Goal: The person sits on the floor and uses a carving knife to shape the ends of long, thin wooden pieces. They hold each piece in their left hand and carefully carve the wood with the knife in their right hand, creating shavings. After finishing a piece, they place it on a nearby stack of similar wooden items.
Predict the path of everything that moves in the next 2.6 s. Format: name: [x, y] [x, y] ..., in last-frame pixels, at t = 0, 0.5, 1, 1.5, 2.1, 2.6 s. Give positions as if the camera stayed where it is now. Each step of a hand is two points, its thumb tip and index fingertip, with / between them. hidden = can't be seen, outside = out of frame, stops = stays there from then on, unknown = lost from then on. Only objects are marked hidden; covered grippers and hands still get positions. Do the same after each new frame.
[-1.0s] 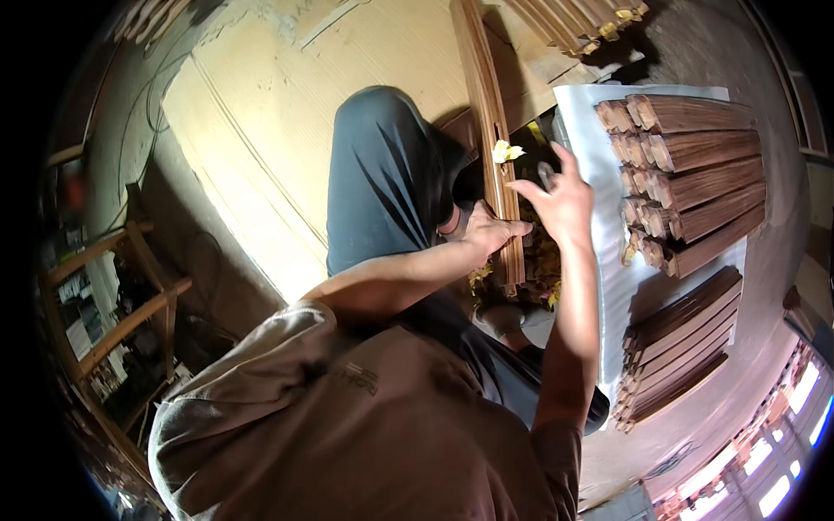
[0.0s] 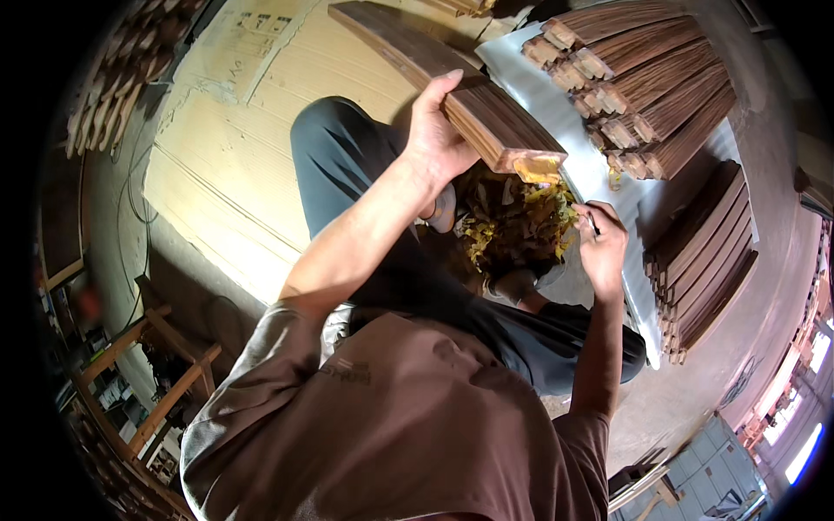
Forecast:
metal carving knife: [592, 224] [585, 259] [579, 255] [568, 250] stops
left hand: [456, 71]/[491, 81] [469, 92]/[500, 96] [473, 98]/[499, 102] [476, 101]/[499, 104] stops
right hand: [583, 219]/[579, 206] [580, 233]/[581, 219] [596, 223]/[590, 228] [585, 217]/[585, 212] [602, 214]/[591, 206] [583, 219]/[597, 204]

